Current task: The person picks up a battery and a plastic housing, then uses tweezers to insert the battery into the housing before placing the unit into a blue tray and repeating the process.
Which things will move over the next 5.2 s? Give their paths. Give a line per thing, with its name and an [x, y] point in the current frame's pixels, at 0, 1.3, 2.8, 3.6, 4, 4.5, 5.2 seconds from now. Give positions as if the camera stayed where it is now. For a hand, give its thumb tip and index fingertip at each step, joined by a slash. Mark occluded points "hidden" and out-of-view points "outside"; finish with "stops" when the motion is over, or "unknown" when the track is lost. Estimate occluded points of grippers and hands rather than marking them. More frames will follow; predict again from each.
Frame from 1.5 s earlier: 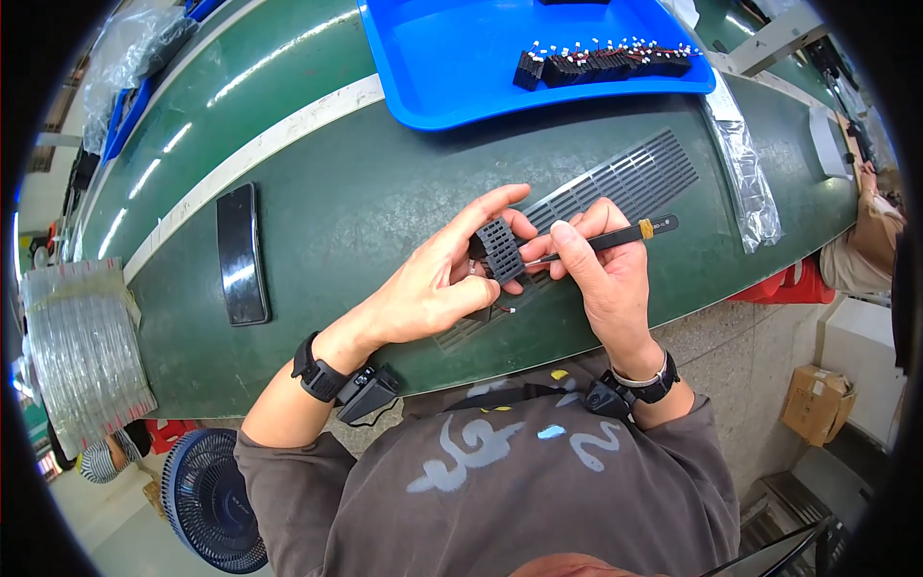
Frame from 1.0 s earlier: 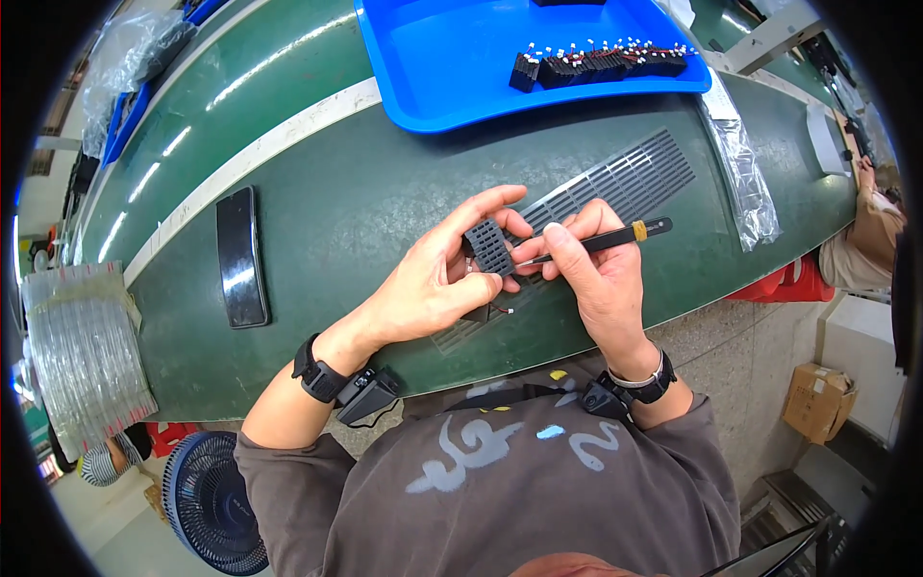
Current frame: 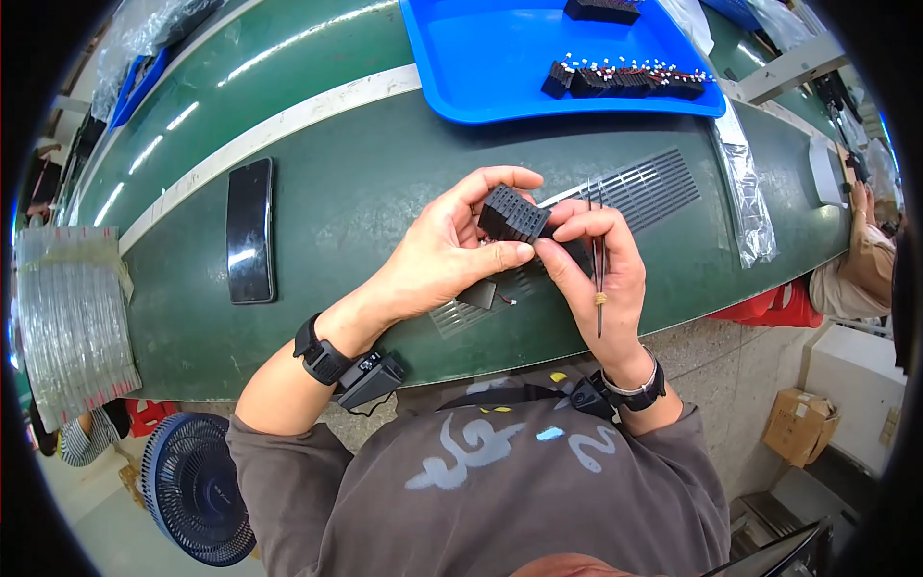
stack of black batteries: [509, 216] [434, 138] [507, 228] [509, 235] [508, 245] [507, 251] [502, 251]
black tweezers with yellow band: [597, 260] [551, 196] [618, 243] [634, 294] [619, 235] [614, 238] [610, 238]
flat wired battery: [538, 228] [501, 196] [476, 299] stops
left hand: [531, 253]/[534, 178] [465, 146]/[447, 108] [521, 256]/[526, 211] [522, 263]/[534, 226] [518, 273]/[532, 235] [494, 284]/[520, 254] [491, 285]/[515, 256]
right hand: [549, 245]/[565, 235] [534, 203]/[539, 194] [570, 235]/[580, 240] [577, 266]/[602, 278] [598, 207]/[608, 236] [588, 213]/[600, 242] [578, 216]/[590, 243]

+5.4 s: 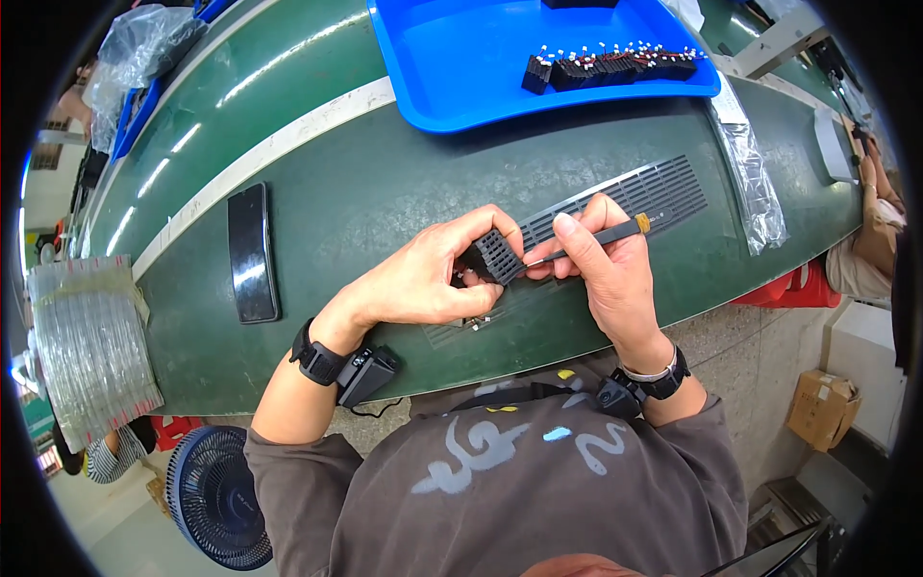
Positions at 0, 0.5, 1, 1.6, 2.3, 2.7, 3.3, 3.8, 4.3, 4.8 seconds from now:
stack of black batteries: [495, 257] [495, 258] [492, 260] [471, 241] [489, 207] [403, 146] [478, 207] [499, 227] stops
black tweezers with yellow band: [601, 237] [599, 239] [598, 239] [619, 277] [581, 250] [509, 358] [621, 244] [604, 237] [617, 239] [603, 243]
flat wired battery: hidden hidden hidden hidden [518, 236] [446, 307] [442, 316] stops
left hand: [489, 294]/[508, 260] [509, 297]/[511, 256] [506, 298]/[509, 258] [500, 263]/[497, 242] [509, 233]/[514, 184] [443, 162]/[439, 120] [502, 228]/[510, 185] [520, 254]/[529, 219] stops
right hand: [564, 217]/[579, 244] [562, 219]/[577, 242] [555, 223]/[572, 242] [584, 251]/[578, 244] [529, 235]/[540, 219] [494, 305]/[495, 301] [576, 232]/[569, 232] [551, 239]/[576, 247] [563, 237]/[585, 251] [554, 236]/[577, 252]

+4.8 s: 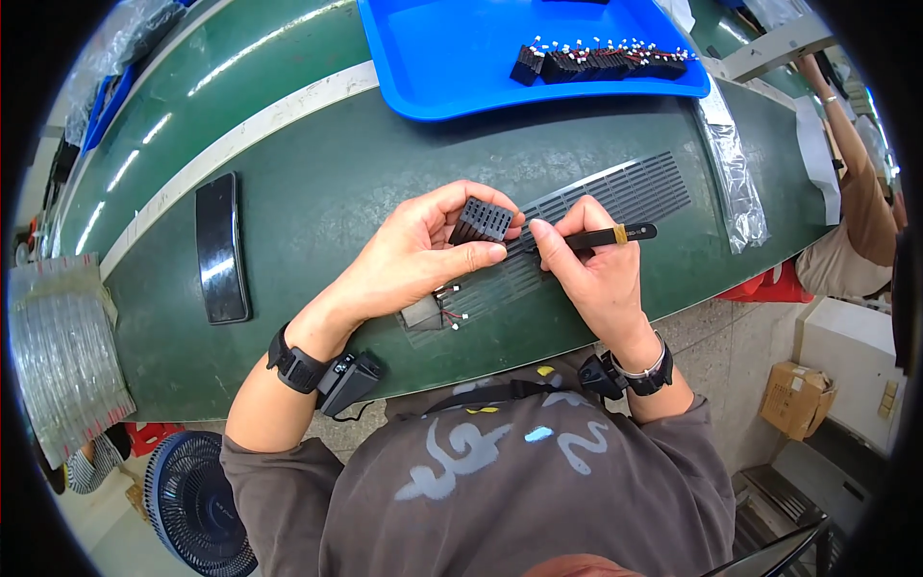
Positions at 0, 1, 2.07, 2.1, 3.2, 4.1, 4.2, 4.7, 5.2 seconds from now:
stack of black batteries: [480, 222] [490, 244] [491, 247] [491, 247] [483, 248] [457, 205] [456, 205] [408, 145] [485, 222]
black tweezers with yellow band: [588, 239] [615, 227] [606, 226] [607, 226] [596, 229] [562, 259] [572, 255] [492, 357] [600, 226]
flat wired battery: hidden hidden hidden hidden hidden [488, 202] [498, 212] [417, 306] [419, 313]
left hand: [503, 252]/[514, 214] [498, 279]/[517, 236] [503, 277]/[516, 240] [502, 278]/[516, 240] [502, 274]/[509, 240] [488, 224]/[489, 189] [486, 215]/[484, 180] [436, 149]/[435, 121] [501, 245]/[515, 204]
right hand: [538, 231]/[561, 248] [583, 200]/[592, 234] [565, 202]/[575, 234] [565, 203]/[575, 235] [548, 213]/[560, 235] [513, 234]/[518, 220] [521, 227]/[527, 215] [462, 339]/[468, 329] [546, 228]/[551, 233]

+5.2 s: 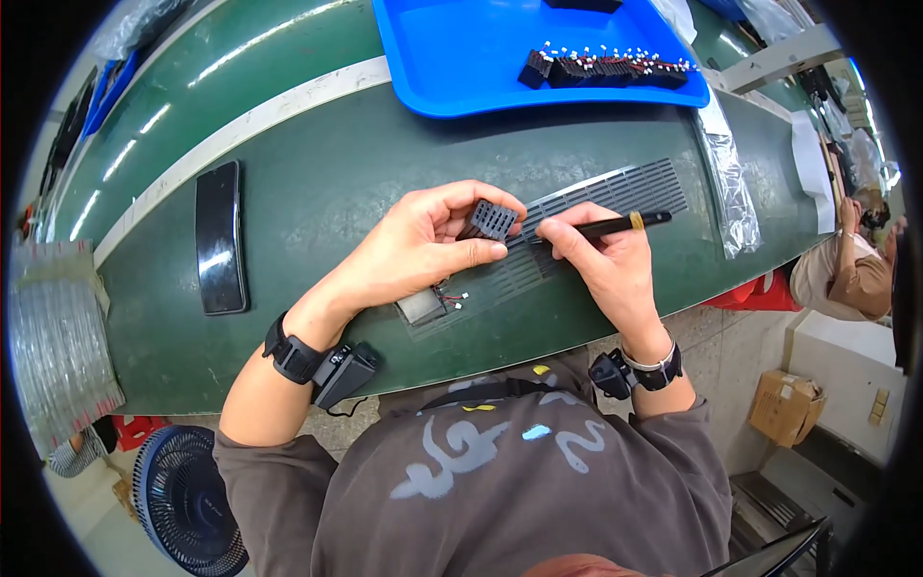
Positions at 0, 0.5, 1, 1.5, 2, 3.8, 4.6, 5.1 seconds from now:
stack of black batteries: [489, 221] [482, 217] [487, 232] [488, 242] [487, 243] [487, 247] stops
left hand: [504, 243]/[519, 204] [501, 243]/[514, 208] [496, 259]/[514, 224] [490, 272]/[515, 237] [488, 272]/[512, 238] [496, 282]/[514, 239] [493, 280]/[515, 240] [488, 281]/[510, 244]
right hand: [548, 229]/[553, 234] [537, 225]/[552, 238] [575, 205]/[581, 234] stops

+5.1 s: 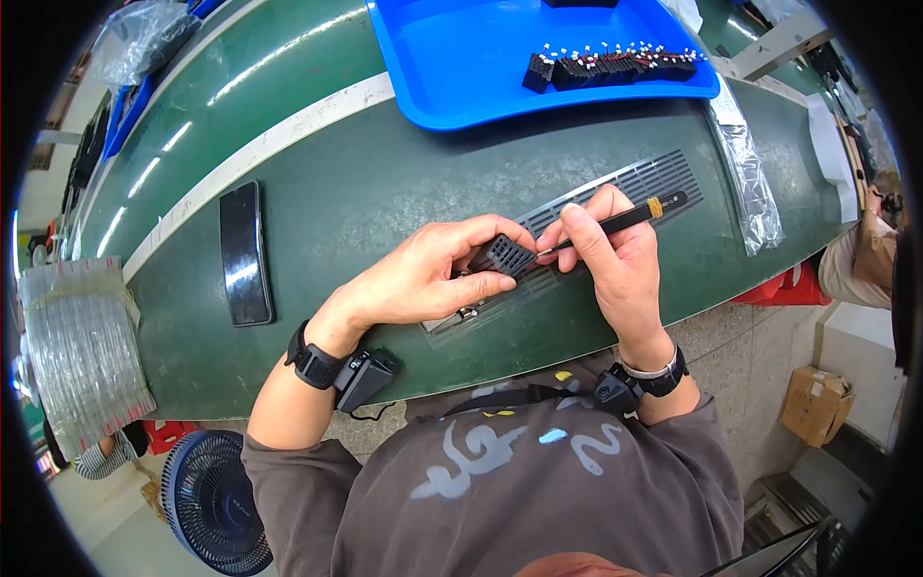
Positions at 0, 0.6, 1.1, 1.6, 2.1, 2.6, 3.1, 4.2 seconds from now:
stack of black batteries: [503, 257] [501, 258] [499, 257] [496, 247] [482, 233] [475, 207] [386, 123] [472, 133]
black tweezers with yellow band: [614, 225] [610, 225] [607, 225] [609, 221] [563, 294] [590, 270] [513, 362] [267, 329]
flat wired battery: hidden hidden hidden hidden hidden [503, 206] [446, 294] hidden
left hand: [503, 288]/[524, 250] [507, 291]/[525, 251] [506, 289]/[524, 248] [504, 281]/[524, 241] [502, 264]/[515, 220] [494, 225]/[499, 190] [426, 137]/[417, 108] [489, 148]/[465, 123]

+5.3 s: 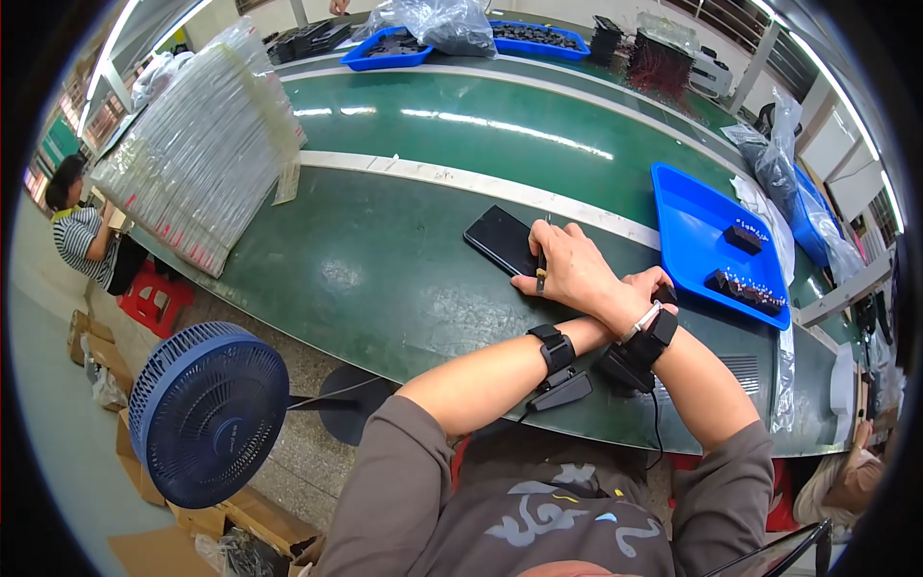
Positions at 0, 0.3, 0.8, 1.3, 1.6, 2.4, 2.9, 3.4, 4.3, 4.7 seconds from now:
stack of black batteries: [665, 294] [664, 297] [669, 296] [666, 300] [668, 314] [670, 341] [669, 347] [667, 347] [661, 364] [660, 364]
black tweezers with yellow band: [542, 260] [542, 263] [735, 390] [750, 398] [746, 383] [715, 394] [711, 388] [727, 410] [724, 378] [720, 379]
black smartphone: [512, 247] [510, 251] [526, 264] stops
left hand: [675, 313]/[666, 288] [673, 317]/[666, 288] [681, 315]/[679, 296] [674, 318]/[673, 302] [677, 334]/[677, 315] [679, 357]/[683, 342] [675, 365]/[680, 353] [670, 366]/[678, 353] [652, 377]/[680, 357] [651, 378]/[679, 356]
right hand: [523, 282]/[543, 252] [524, 282]/[546, 253] [703, 383]/[687, 385] [756, 375]/[731, 381] [726, 377]/[719, 384] [688, 379]/[696, 385] [686, 374]/[693, 383] [705, 389]/[711, 398] [711, 360]/[710, 376] [705, 362]/[706, 375]

